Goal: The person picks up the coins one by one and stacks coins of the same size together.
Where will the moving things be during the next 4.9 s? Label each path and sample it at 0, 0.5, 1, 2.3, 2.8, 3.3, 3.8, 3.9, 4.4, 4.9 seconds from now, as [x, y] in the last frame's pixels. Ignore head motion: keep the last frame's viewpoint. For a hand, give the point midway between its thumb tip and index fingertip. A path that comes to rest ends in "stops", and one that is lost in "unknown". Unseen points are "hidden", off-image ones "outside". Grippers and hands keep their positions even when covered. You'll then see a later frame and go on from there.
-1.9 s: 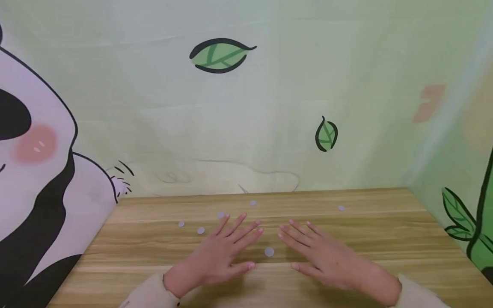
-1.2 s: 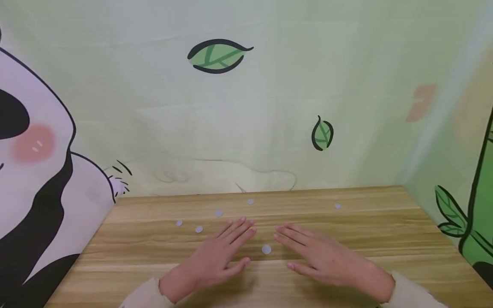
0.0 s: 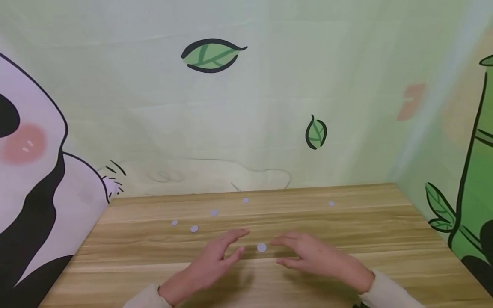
large silver coin: [262, 247] [262, 247] [262, 247] [261, 248] [262, 249] [262, 250] [262, 253] [263, 254] [264, 259] [264, 261]
left hand: [246, 232] [247, 237] [250, 242] [255, 240] [255, 241] [256, 242] [256, 245] [257, 246] [257, 250] [258, 252]
right hand: [269, 244] [267, 242] [263, 241] [259, 241] [259, 241] [260, 242] [260, 245] [261, 246] [261, 250] [261, 252]

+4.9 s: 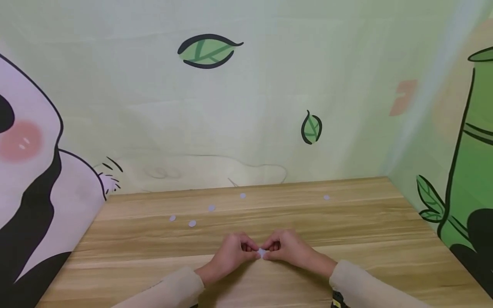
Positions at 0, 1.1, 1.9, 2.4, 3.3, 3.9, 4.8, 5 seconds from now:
left hand: [256, 245] [248, 231] [214, 191] [211, 196] [211, 203] stops

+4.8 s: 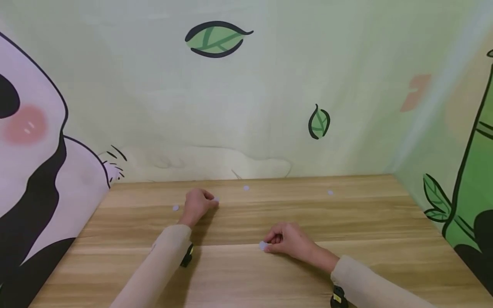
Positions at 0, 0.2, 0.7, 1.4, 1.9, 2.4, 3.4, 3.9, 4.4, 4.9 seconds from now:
large silver coin: [216, 200] [216, 200] [216, 201] [227, 207] [239, 214] [247, 224] [258, 242] [260, 244] stops
left hand: [216, 198] [216, 198] [216, 198] [226, 203] [237, 211] [245, 221] [256, 235] stops

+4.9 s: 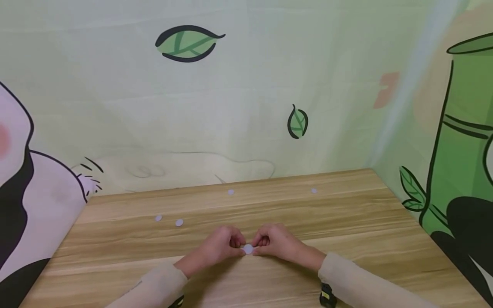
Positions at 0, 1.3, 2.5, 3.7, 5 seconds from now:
right hand: [249, 242] [250, 242] [248, 234] [234, 186] [228, 189]

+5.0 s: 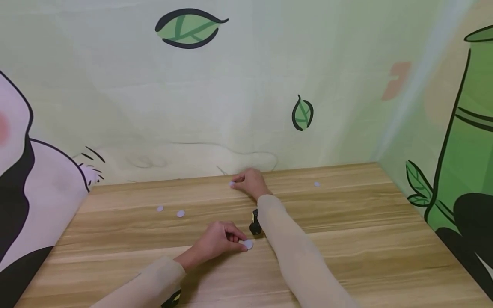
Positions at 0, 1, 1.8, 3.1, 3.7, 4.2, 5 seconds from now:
medium silver coin: [232, 185] [234, 182] [242, 180] [251, 192] [257, 205] [267, 226] [270, 236]
right hand: [230, 181] [233, 178] [240, 176] [249, 187] [254, 200] [263, 221] [266, 230]

